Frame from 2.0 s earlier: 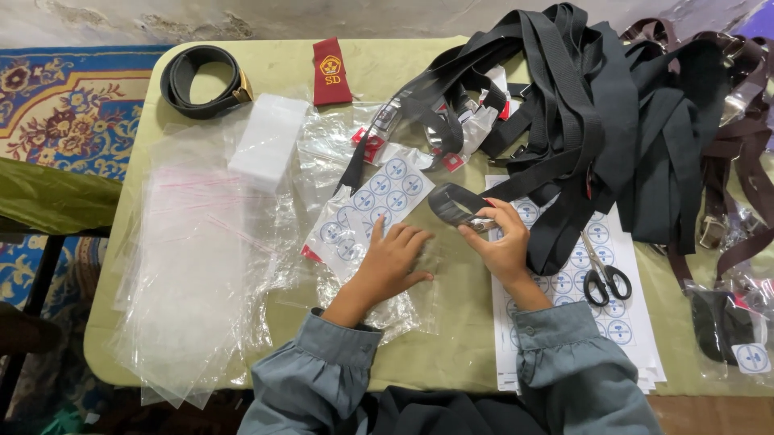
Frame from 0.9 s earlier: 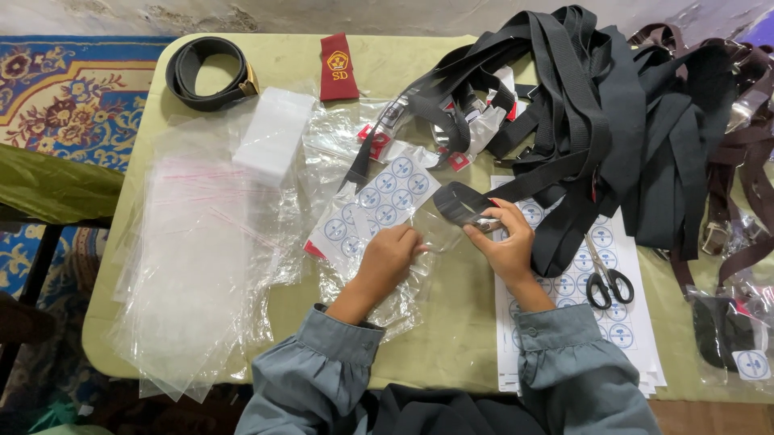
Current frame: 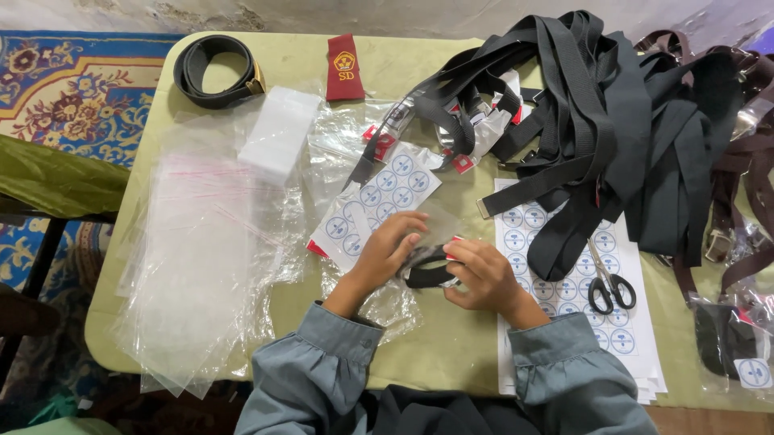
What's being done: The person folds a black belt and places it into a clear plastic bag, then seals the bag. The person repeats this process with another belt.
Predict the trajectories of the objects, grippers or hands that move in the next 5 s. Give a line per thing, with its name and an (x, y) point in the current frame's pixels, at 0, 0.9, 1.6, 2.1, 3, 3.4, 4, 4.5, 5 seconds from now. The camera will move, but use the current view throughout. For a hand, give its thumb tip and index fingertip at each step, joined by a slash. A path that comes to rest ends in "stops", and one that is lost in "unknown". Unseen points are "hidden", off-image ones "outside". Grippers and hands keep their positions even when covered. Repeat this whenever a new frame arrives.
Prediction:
coiled black belt with red tag: (431, 267) (424, 258) (424, 249) (421, 251) (400, 292) (408, 272) (405, 283) (416, 264) (422, 262)
clear plastic bag: (429, 236) (432, 251) (430, 248) (426, 248) (412, 271) (412, 259) (407, 265) (407, 248) (429, 243)
small sheet of round blue stickers: (376, 209) (376, 209) (376, 209) (370, 218) (369, 220) (373, 217) (385, 226) (383, 230) (372, 226)
left hand: (417, 234)/(425, 232) (424, 263)/(439, 229) (423, 258)/(433, 224) (430, 257)/(428, 220) (437, 238)/(434, 237) (422, 224)/(409, 229) (431, 228)/(427, 232) (412, 223)/(416, 212) (462, 216)/(456, 214)
right hand: (439, 278)/(450, 268) (429, 274)/(431, 259) (429, 268)/(419, 260) (425, 271)/(419, 267) (414, 289)/(416, 290) (421, 280)/(417, 277) (416, 292)/(417, 291) (425, 280)/(420, 274) (426, 278)/(421, 273)

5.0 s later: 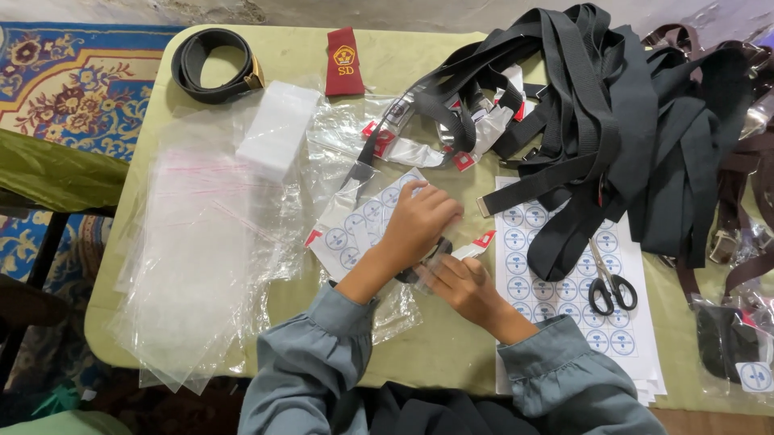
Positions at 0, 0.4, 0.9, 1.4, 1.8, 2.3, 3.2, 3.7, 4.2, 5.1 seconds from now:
coiled black belt with red tag: (422, 261) (442, 237) (442, 242) (438, 241) (440, 241) (459, 273) (448, 297) (427, 296) (432, 266) (452, 234)
clear plastic bag: (429, 242) (426, 235) (433, 234) (431, 228) (428, 222) (415, 231) (427, 224) (434, 228) (422, 221) (420, 183)
left hand: (463, 215)/(457, 212) (427, 273)/(395, 215) (433, 272)/(435, 222) (425, 268)/(431, 222) (433, 279)/(425, 209) (421, 292)/(408, 194) (431, 267)/(421, 202) (430, 271)/(439, 223) (426, 276)/(439, 229) (441, 253)/(454, 233)
right hand: (426, 277)/(420, 272) (443, 254)/(435, 250) (445, 255)/(443, 256) (447, 262)/(454, 227) (451, 260)/(457, 237) (463, 291)/(478, 265) (451, 307)/(458, 280) (446, 303)/(438, 279) (449, 280)/(445, 255) (447, 252)/(456, 237)

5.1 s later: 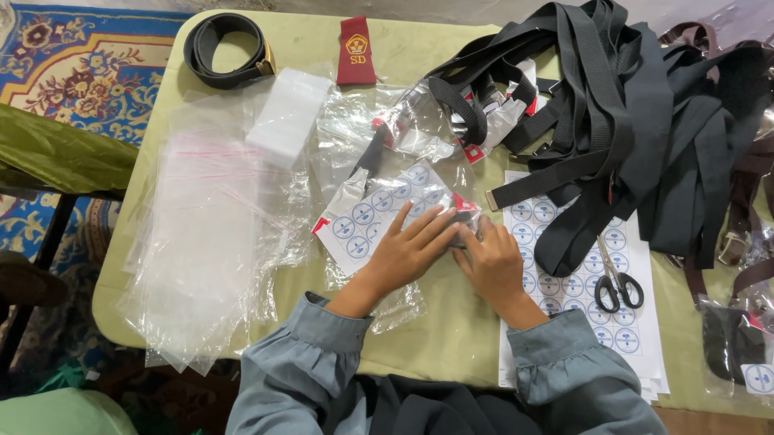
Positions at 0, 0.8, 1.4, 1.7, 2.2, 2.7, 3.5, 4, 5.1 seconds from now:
coiled black belt with red tag: (458, 227) (452, 221) (445, 226) (444, 224) (440, 227) (416, 282) (445, 250) (435, 266) (418, 280)
clear plastic bag: (429, 175) (431, 157) (424, 160) (423, 158) (406, 167) (403, 168) (391, 175) (392, 184) (411, 194)
left hand: (448, 245)/(461, 225) (414, 214)/(396, 190) (406, 208)/(404, 195) (403, 206)/(395, 179) (414, 211)/(412, 196) (403, 203)/(406, 212) (386, 194)/(392, 221) (390, 199)/(395, 226) (407, 205)/(414, 212)
right hand: (453, 245)/(463, 231) (456, 243)/(467, 224) (458, 242)/(462, 227) (457, 241)/(462, 226) (454, 243)/(457, 227) (434, 277)/(421, 265) (464, 254)/(462, 246) (455, 269)/(452, 260) (438, 282)/(428, 264)

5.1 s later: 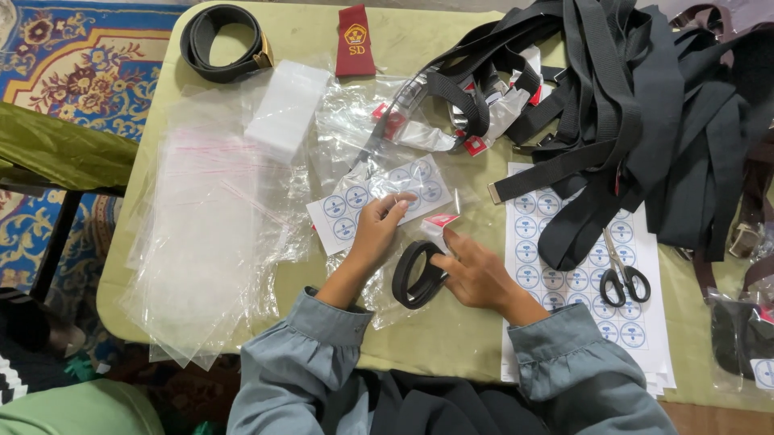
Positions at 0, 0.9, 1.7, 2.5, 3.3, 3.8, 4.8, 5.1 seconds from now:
coiled black belt with red tag: (420, 274) (419, 289) (420, 279) (423, 283) (422, 267) (431, 241) stops
clear plastic bag: (411, 187) (421, 194) (415, 183) (420, 195) (419, 213) (419, 201) (427, 201) (433, 205)
left hand: (407, 199)/(415, 206) (419, 221)/(426, 214) (397, 203)/(408, 178) (397, 199)/(423, 196) (395, 234)/(432, 199) (392, 214)/(430, 190) (427, 244)/(434, 191) (430, 241)/(438, 193)
right hand: (440, 276)/(429, 258) (439, 285)/(426, 266) (442, 279)/(431, 263) (448, 276)/(436, 265) (442, 265)/(439, 252) (448, 246)/(455, 236) (446, 252)/(467, 239) (451, 259)/(464, 234)

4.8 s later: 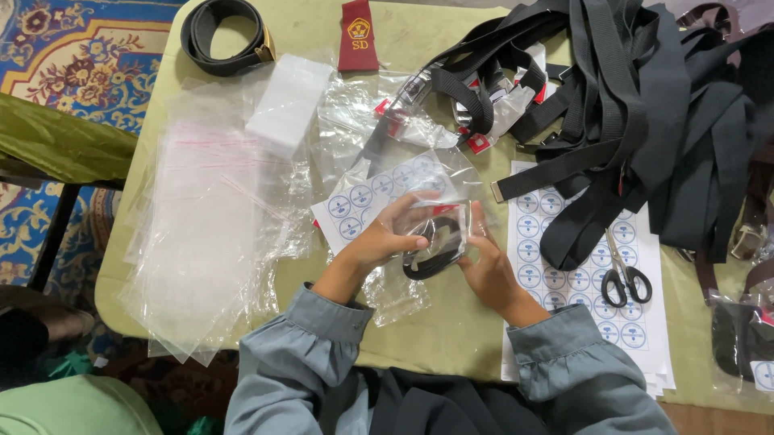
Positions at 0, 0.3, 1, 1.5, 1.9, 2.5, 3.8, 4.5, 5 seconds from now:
coiled black belt with red tag: (433, 247) (433, 244) (436, 240) (439, 244) (444, 245) (438, 241) (448, 217) (453, 228) (459, 221)
clear plastic bag: (429, 199) (434, 203) (430, 200) (423, 200) (429, 200) (428, 201) (434, 190) (443, 202) (446, 196)
left hand: (429, 243)/(437, 189) (431, 239)/(441, 192) (425, 224)/(441, 188) (406, 211)/(426, 176) (414, 215)/(435, 183) (419, 236)/(431, 191) (438, 236)/(440, 184) (428, 241)/(421, 185) (449, 247)/(426, 193)
right hand: (447, 251)/(469, 238) (452, 257)/(465, 233) (456, 243)/(448, 236) (461, 244)/(453, 241) (460, 241)/(455, 238) (462, 241)/(453, 238) (449, 249)/(441, 231) (450, 263)/(451, 252) (453, 252)/(454, 240)

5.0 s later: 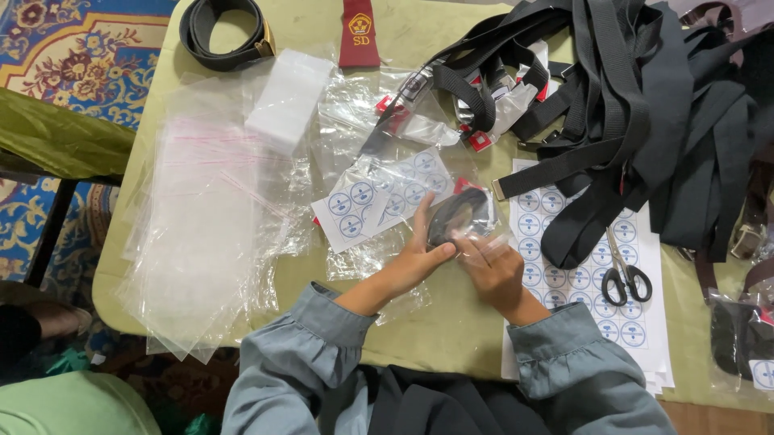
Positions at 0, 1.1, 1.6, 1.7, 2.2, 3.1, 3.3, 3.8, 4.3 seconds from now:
coiled black belt with red tag: (460, 219) (437, 207) (432, 204) (430, 199) (437, 200) (449, 205) (452, 210) (457, 217) (452, 220)
clear plastic bag: (447, 193) (435, 156) (433, 156) (429, 156) (440, 163) (452, 169) (457, 172) (463, 181) (458, 193)
left hand: (450, 245)/(426, 191) (442, 254)/(443, 204) (445, 250)/(448, 203) (443, 252)/(440, 197) (448, 239)/(449, 198) (459, 245)/(432, 182) (458, 250)/(438, 188) (469, 273)/(459, 200) (462, 270)/(450, 189)
right hand: (453, 250)/(455, 238) (468, 254)/(454, 229) (467, 243)/(456, 224) (466, 238)/(464, 208) (466, 245)/(470, 212) (468, 230)/(466, 221) (469, 223)/(458, 210) (469, 236)/(458, 223) (464, 240)/(455, 235)

